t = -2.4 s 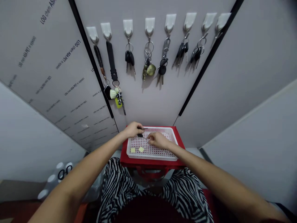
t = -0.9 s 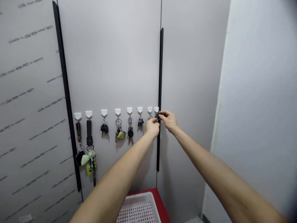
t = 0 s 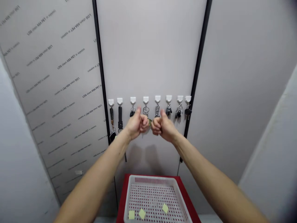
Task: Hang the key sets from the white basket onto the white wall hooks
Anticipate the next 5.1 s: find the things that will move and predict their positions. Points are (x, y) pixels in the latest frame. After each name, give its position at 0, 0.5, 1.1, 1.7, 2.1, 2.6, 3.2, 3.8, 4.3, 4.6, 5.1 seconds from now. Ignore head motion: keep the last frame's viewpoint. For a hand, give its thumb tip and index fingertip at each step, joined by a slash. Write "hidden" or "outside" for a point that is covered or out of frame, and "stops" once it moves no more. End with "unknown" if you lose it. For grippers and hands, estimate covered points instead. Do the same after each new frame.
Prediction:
brown strap keychain with black fob: (112, 124) (112, 124) (112, 124) (112, 124) (113, 120) (109, 97) (146, 177) (142, 195) stops
black strap keychain with neon tag and bow: (120, 124) (120, 124) (120, 124) (120, 124) (120, 136) (104, 122) (145, 202) (158, 209) stops
small black key set on a ring: (133, 113) (133, 113) hidden hidden (133, 115) (130, 101) (152, 176) hidden hidden hidden hidden
key set with brass charms: (147, 118) (147, 118) (147, 118) (147, 118) (147, 118) (147, 118) (147, 118) (149, 119) (149, 113) (148, 99) (158, 186)
black keys on a silver clip: (157, 112) (157, 112) (157, 112) (157, 112) (157, 112) (157, 112) (157, 112) (160, 117) (170, 113) (158, 103) (165, 186)
left hand: (141, 110)/(144, 127) (138, 108)/(141, 124) (147, 111)/(137, 96) (145, 118)/(137, 103) (121, 125)/(114, 120) (112, 100)/(110, 102) (149, 173)/(149, 174) (148, 116)/(149, 118) (147, 104)/(146, 105) (150, 90)/(151, 92) (158, 177)/(157, 181)
right hand: (162, 112)/(159, 129) (154, 108)/(154, 123) (150, 114)/(159, 96) (145, 119)/(152, 101) (130, 118)/(133, 113) (131, 99)/(131, 99) (154, 172)/(152, 175) (162, 110)/(160, 113) (166, 105)/(168, 108) (159, 92)/(160, 97) (162, 163)/(160, 165)

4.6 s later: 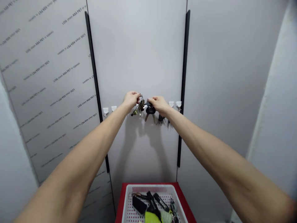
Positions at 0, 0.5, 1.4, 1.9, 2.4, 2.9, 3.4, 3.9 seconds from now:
key set with brass charms: (140, 106) (153, 192) hidden hidden hidden hidden hidden hidden
black keys on a silver clip: (150, 109) (161, 192) hidden hidden hidden hidden hidden hidden
bunch of several black keys: (162, 116) (162, 116) (166, 104) hidden hidden hidden hidden hidden
black keys on linked rings: (171, 118) (171, 118) (169, 104) hidden hidden hidden hidden hidden
left hand: (141, 98)/(141, 100) (153, 183)/(152, 187) (165, 103)/(164, 107) (149, 182)/(149, 178) (138, 197)/(140, 194) (138, 166)/(138, 177) (137, 139)/(140, 156) (136, 202)/(137, 197)
right hand: (149, 99)/(150, 104) (157, 169)/(155, 170) (173, 105)/(169, 104) (175, 136)/(174, 132) unknown

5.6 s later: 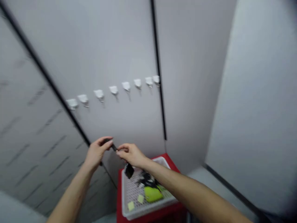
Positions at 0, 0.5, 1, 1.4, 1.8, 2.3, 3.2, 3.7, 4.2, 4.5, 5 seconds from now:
brown strap keychain with black fob: (123, 158) (76, 127) (81, 129) stops
black strap keychain with neon tag and bow: (153, 193) (153, 193) (153, 193) (153, 193) (143, 183) (130, 166) (135, 174) (132, 173) (121, 175) (110, 150) (95, 136)
left hand: (113, 140)/(111, 138) (60, 104)/(59, 105) (70, 124)/(70, 122) (137, 192)/(138, 183) (141, 190)/(137, 173) (117, 168)/(114, 162) (122, 159)/(127, 161) (128, 160)/(131, 164) (116, 158)/(120, 157) (95, 135)/(96, 134) (80, 113)/(79, 110)
right hand: (116, 153)/(115, 151) (68, 119)/(68, 120) (84, 133)/(85, 131) (150, 195)/(147, 187) (144, 195)/(138, 175) (143, 171)/(144, 173) (130, 166)/(129, 169) (132, 172)/(128, 175) (110, 146)/(113, 150) (95, 129)/(97, 131) (84, 109)/(87, 110)

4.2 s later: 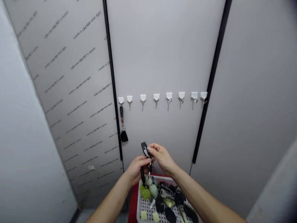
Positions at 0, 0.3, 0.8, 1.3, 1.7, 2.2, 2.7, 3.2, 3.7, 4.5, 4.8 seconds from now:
black strap keychain with neon tag and bow: (148, 180) (141, 150) (129, 133) stops
black keys on a silver clip: hidden hidden hidden hidden hidden hidden hidden (175, 177) (147, 134) (143, 118) (143, 118)
left hand: (151, 160)/(154, 161) (138, 132)/(137, 131) (127, 110)/(126, 107) (146, 177)/(148, 171) (158, 195)/(160, 193) (154, 183)/(157, 184) (155, 187)/(158, 187) (158, 181)/(159, 177) (151, 142)/(149, 133) (138, 148)/(137, 142) (161, 200)/(162, 194)
right hand: (148, 147)/(148, 151) (139, 127)/(139, 129) (132, 108)/(133, 109) (165, 177)/(164, 177) (176, 200)/(173, 196) (172, 198)/(172, 197) (171, 200)/(170, 196) (174, 176)/(172, 178) (147, 132)/(146, 136) (156, 136)/(153, 134) (170, 200)/(167, 193)

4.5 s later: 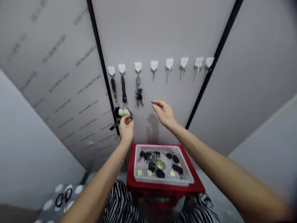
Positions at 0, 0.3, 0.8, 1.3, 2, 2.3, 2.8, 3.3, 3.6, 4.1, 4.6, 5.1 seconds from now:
small black key set on a ring: hidden hidden hidden hidden (153, 171) (153, 171) (153, 171) (153, 171) (153, 170) (167, 129) (170, 76) (167, 85)
key set with brass charms: (159, 164) (159, 164) (161, 168) (155, 162) (149, 100) (153, 91) (151, 93) stops
left hand: (134, 123)/(133, 119) (155, 164)/(156, 159) (156, 163)/(156, 164) (157, 150)/(157, 151) (150, 89)/(151, 86) (150, 80)/(153, 75) (151, 152)/(154, 149) (147, 159)/(150, 158) (148, 160)/(152, 157) (164, 130)/(165, 126) (168, 81)/(168, 75) (152, 139)/(155, 136)
right hand: (152, 111)/(149, 109) (163, 163)/(160, 159) (162, 164)/(160, 164) (163, 158)/(158, 155) (156, 89)/(156, 91) (156, 78)/(156, 79) (161, 149)/(158, 149) (156, 166)/(153, 164) (158, 169)/(155, 170) (169, 123)/(168, 123) (176, 68)/(175, 68) (165, 131)/(161, 129)

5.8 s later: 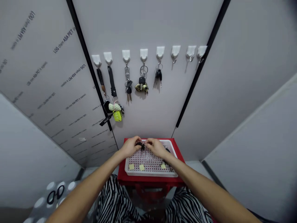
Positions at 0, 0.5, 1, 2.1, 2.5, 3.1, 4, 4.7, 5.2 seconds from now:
bunch of several black keys: (141, 146) (163, 117) (178, 63) (173, 71) stops
black keys on linked rings: (164, 150) (164, 150) (164, 150) (164, 150) (162, 149) (170, 120) (185, 74) stops
left hand: (139, 147)/(142, 143) (157, 120)/(159, 117) (169, 69)/(172, 63) (159, 151)/(160, 148) (157, 151)/(159, 146) (168, 121)/(171, 119) (169, 131)/(171, 126) (138, 156)/(140, 156) (140, 151)/(143, 149)
right hand: (146, 144)/(144, 147) (164, 114)/(163, 117) (180, 57)/(178, 61) (167, 149)/(168, 148) (165, 145)/(163, 147) (175, 112)/(174, 114) (191, 89)/(187, 87) (165, 152)/(161, 150) (167, 160)/(165, 161)

